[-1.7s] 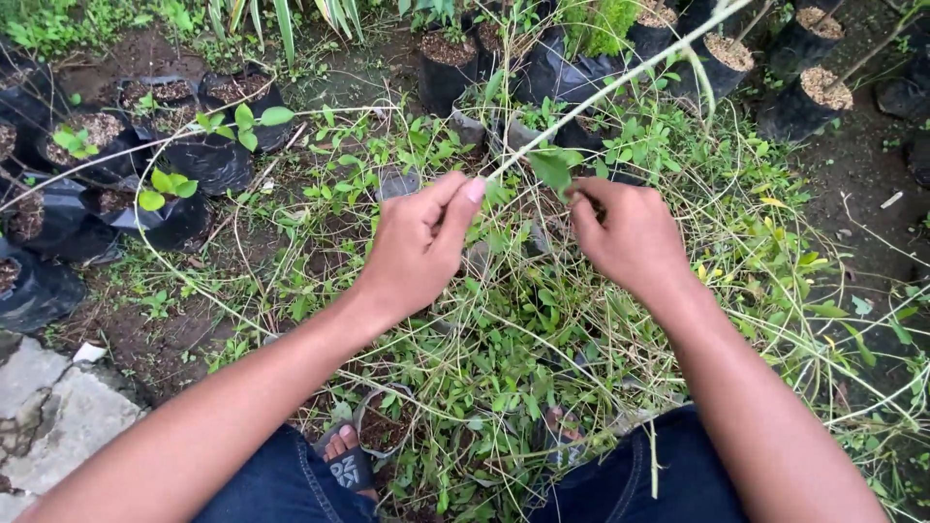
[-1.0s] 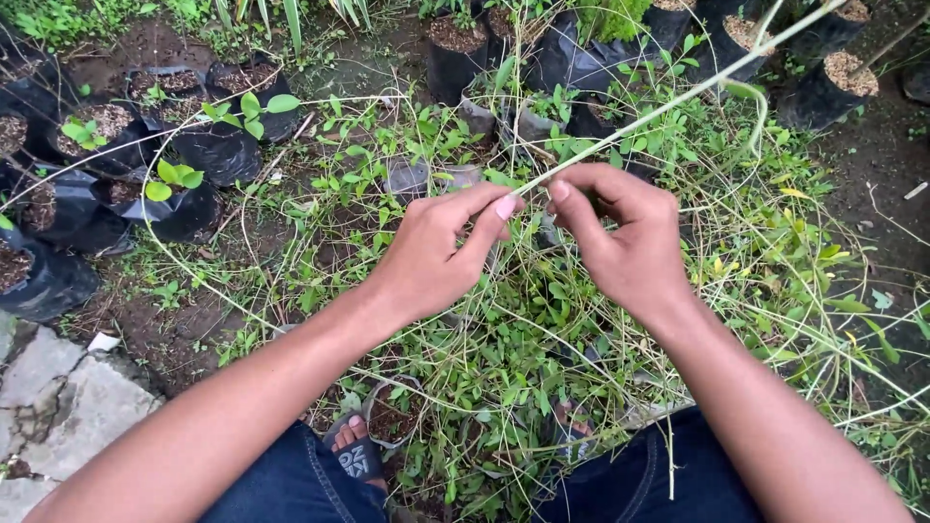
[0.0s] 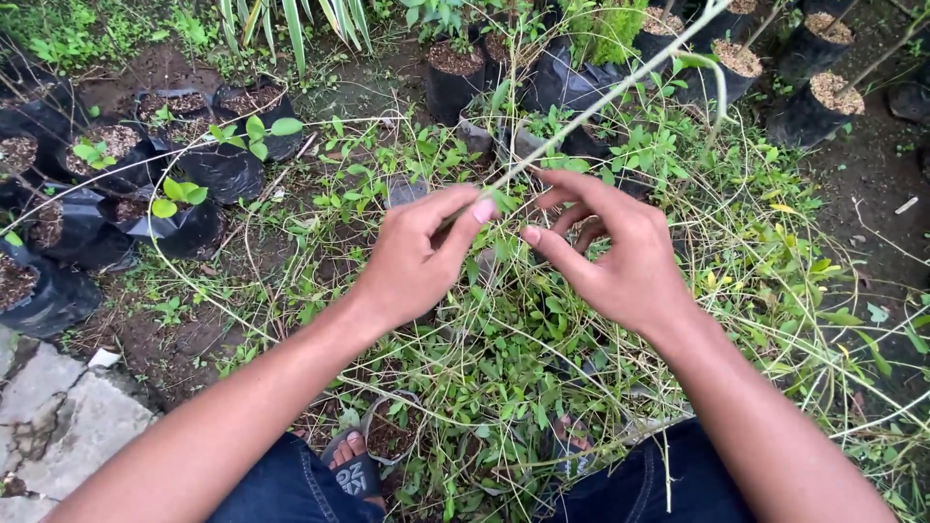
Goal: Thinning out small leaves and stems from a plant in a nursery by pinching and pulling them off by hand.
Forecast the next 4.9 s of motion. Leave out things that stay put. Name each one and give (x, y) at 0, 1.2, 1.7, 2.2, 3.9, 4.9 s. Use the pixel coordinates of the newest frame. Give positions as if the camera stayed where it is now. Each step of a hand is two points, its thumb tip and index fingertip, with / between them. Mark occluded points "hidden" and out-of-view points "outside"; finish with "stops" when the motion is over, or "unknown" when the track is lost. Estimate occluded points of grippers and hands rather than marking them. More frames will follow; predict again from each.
long pale bare stem: (589, 113) (637, 111) (638, 138) (626, 151) (624, 111) (563, 71)
left hand: (477, 208)/(500, 217) (481, 222)/(511, 218) (479, 216)/(504, 203) (496, 245)/(526, 224) (486, 223)/(509, 204) (448, 172)/(467, 175)
right hand: (533, 236)/(536, 184) (587, 190)/(577, 163) (560, 209)/(534, 235) (564, 208)/(548, 209) (787, 440)/(823, 473) (585, 234)/(566, 235)

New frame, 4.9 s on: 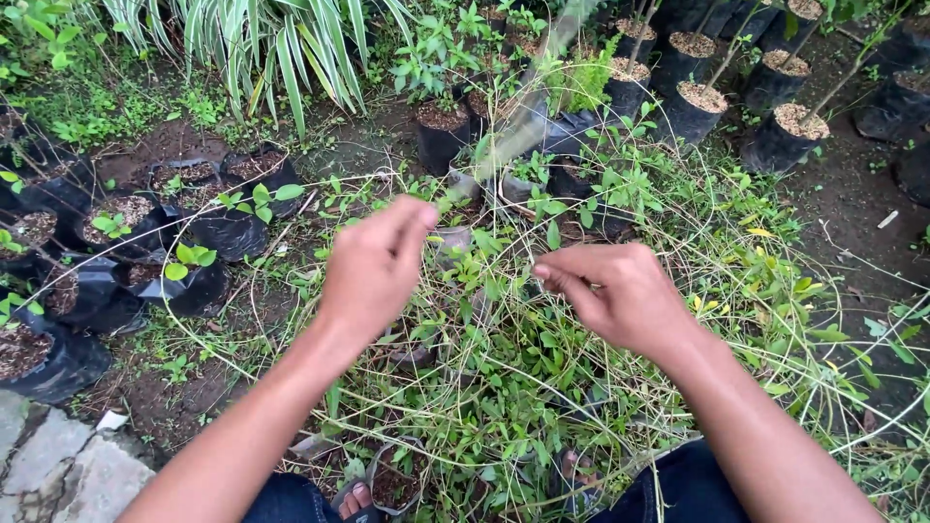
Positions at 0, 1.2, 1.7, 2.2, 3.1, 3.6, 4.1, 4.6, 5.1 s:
long pale bare stem: (516, 128) (643, 170) (641, 178) (633, 178) (496, 187) (451, 202) (403, 226) (401, 233) (421, 207)
left hand: (422, 221)/(440, 222) (465, 317)/(479, 309) (463, 304)/(475, 300) (472, 307)/(488, 291) (470, 287)/(474, 267) (463, 283)/(468, 269) (425, 321)/(412, 295) (422, 334)/(407, 322) (441, 305)/(443, 303)
right hand: (551, 267)/(535, 270) (590, 209)/(585, 213) (576, 216)/(572, 217) (561, 225)/(557, 220) (482, 321)/(483, 317) (474, 330)/(487, 338) (499, 356)/(489, 356) (495, 342)/(484, 333) (490, 341)/(480, 327)

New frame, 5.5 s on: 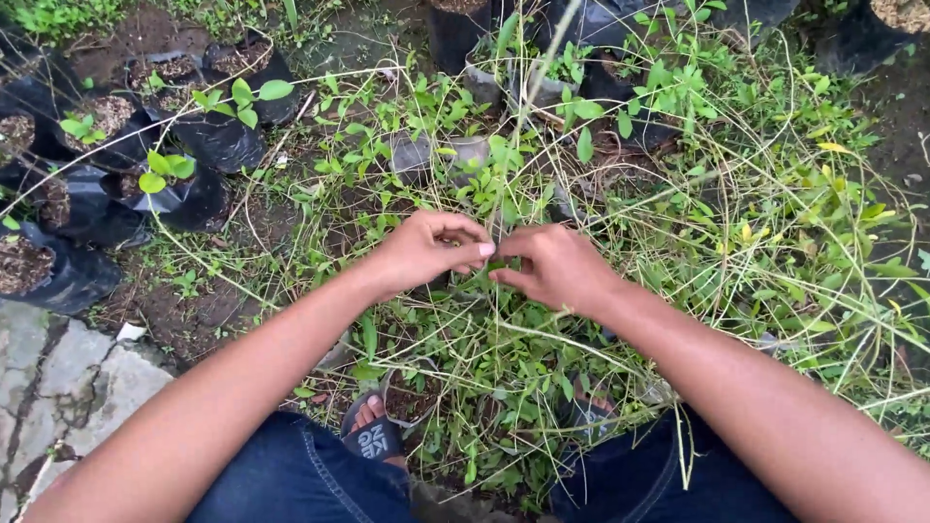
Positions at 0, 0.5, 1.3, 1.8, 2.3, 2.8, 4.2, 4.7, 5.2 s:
long pale bare stem: (519, 128) (446, 136) hidden hidden hidden hidden hidden hidden hidden
thin leafy sprig: hidden hidden hidden (558, 165) (726, 132) (708, 169) (599, 124) (574, 169) (574, 171)
left hand: (481, 248)/(489, 239) (466, 240)/(476, 235) (498, 232)/(493, 194) (501, 219)/(507, 212) (497, 235)/(506, 230) (556, 228)/(551, 201) (535, 231)/(548, 210) (530, 208)/(535, 226) (508, 201)/(515, 223)
right hand: (507, 266)/(499, 256) (530, 243)/(527, 242) (611, 287)/(601, 281) (574, 297)/(573, 265) (587, 215)/(586, 169) (582, 208)/(557, 186) (585, 201)/(585, 169) (574, 208)/(564, 201) (610, 177)/(611, 142)

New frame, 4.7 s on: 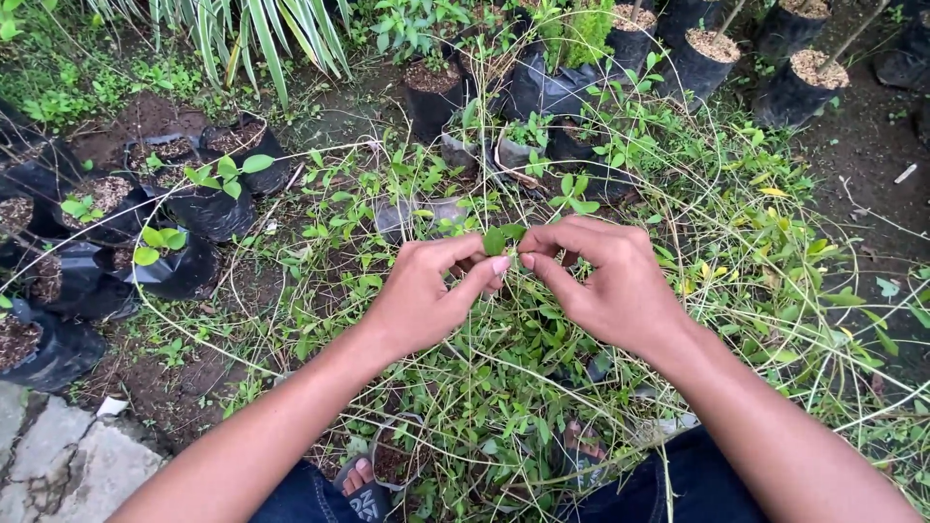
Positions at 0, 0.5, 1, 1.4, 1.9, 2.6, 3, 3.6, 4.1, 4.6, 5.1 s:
thin leafy sprig: (530, 225) (531, 226) (524, 219) (517, 225) (515, 227) (517, 223) (512, 230) (510, 235) (507, 260) (510, 269) (509, 258)
left hand: (495, 260)/(501, 276) (475, 255)/(483, 274) (503, 297)/(505, 286) (495, 288)/(507, 285) (489, 288)/(505, 283) (490, 282)/(499, 275) (507, 281)/(511, 265) (492, 285)/(502, 272) (500, 283)/(510, 267) (493, 293)/(512, 282) (489, 290)/(506, 275)
right hand: (533, 259)/(523, 253) (565, 230)/(563, 201) (529, 264)/(520, 248) (528, 271)/(513, 262) (530, 267)/(514, 264) (531, 254)/(518, 244) (532, 259)/(514, 258) (534, 259)/(529, 232) (526, 264)/(514, 259) (532, 264)/(528, 264) (533, 266)/(521, 249)

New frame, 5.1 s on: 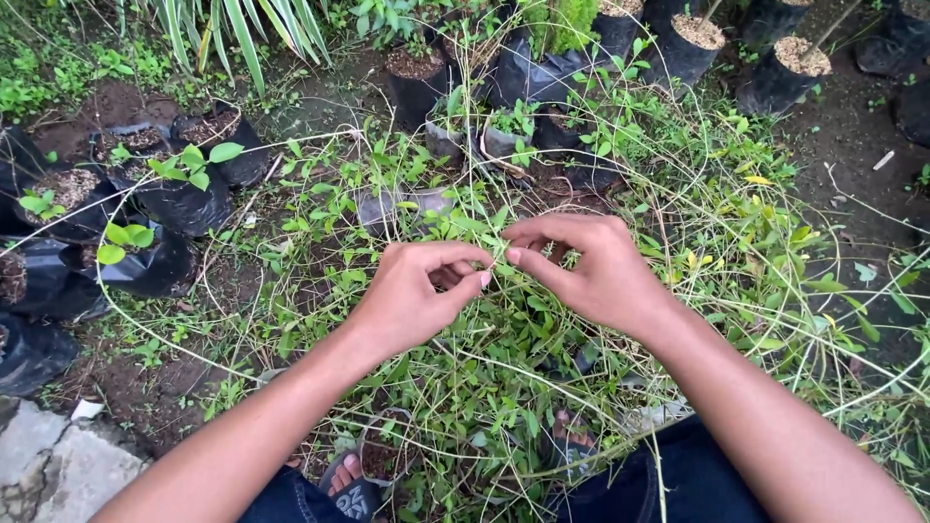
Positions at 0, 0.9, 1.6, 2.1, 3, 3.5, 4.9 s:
thin leafy sprig: (494, 250) (519, 250) (514, 278) (508, 275) (499, 266) (501, 260) (522, 240)
left hand: (475, 283)/(491, 267) (475, 264)/(493, 261) (475, 271)/(490, 249) (470, 265)/(487, 251) (472, 263)/(486, 249) (480, 273)/(487, 228) (485, 250)/(494, 243)
right hand: (519, 257)/(506, 240) (567, 232)/(555, 220) (517, 260)/(500, 250) (520, 258)/(500, 255) (512, 257)/(496, 257) (516, 262)/(496, 256) (520, 252)/(508, 233)

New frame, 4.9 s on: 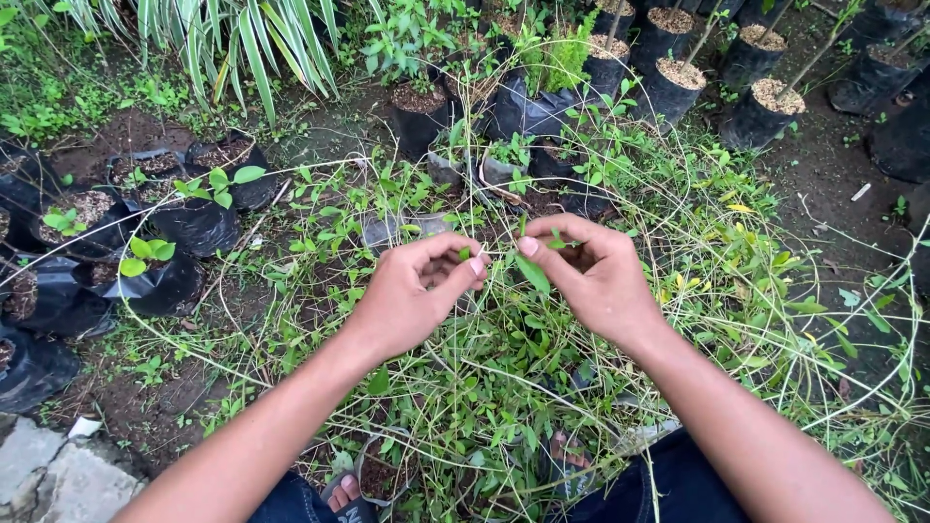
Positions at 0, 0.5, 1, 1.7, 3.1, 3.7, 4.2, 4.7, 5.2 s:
thin leafy sprig: (520, 259) (508, 264) (515, 260) (497, 259) (363, 297) (386, 301) (384, 317) (404, 303) (421, 300)
left hand: (486, 267)/(495, 261) (491, 272)/(496, 263) (492, 291)/(494, 254) (466, 261)/(474, 249) (398, 213)/(409, 205) (436, 241)/(441, 234) (442, 261)/(451, 250) (446, 265)/(449, 249) (454, 278)/(464, 269)
right hand: (518, 269)/(508, 251) (519, 267)/(503, 252) (528, 268)/(512, 255) (519, 272)/(510, 255) (502, 293)/(480, 256) (504, 291)/(491, 298) (498, 297)/(488, 251) (515, 286)/(494, 285) (538, 250)/(518, 245)

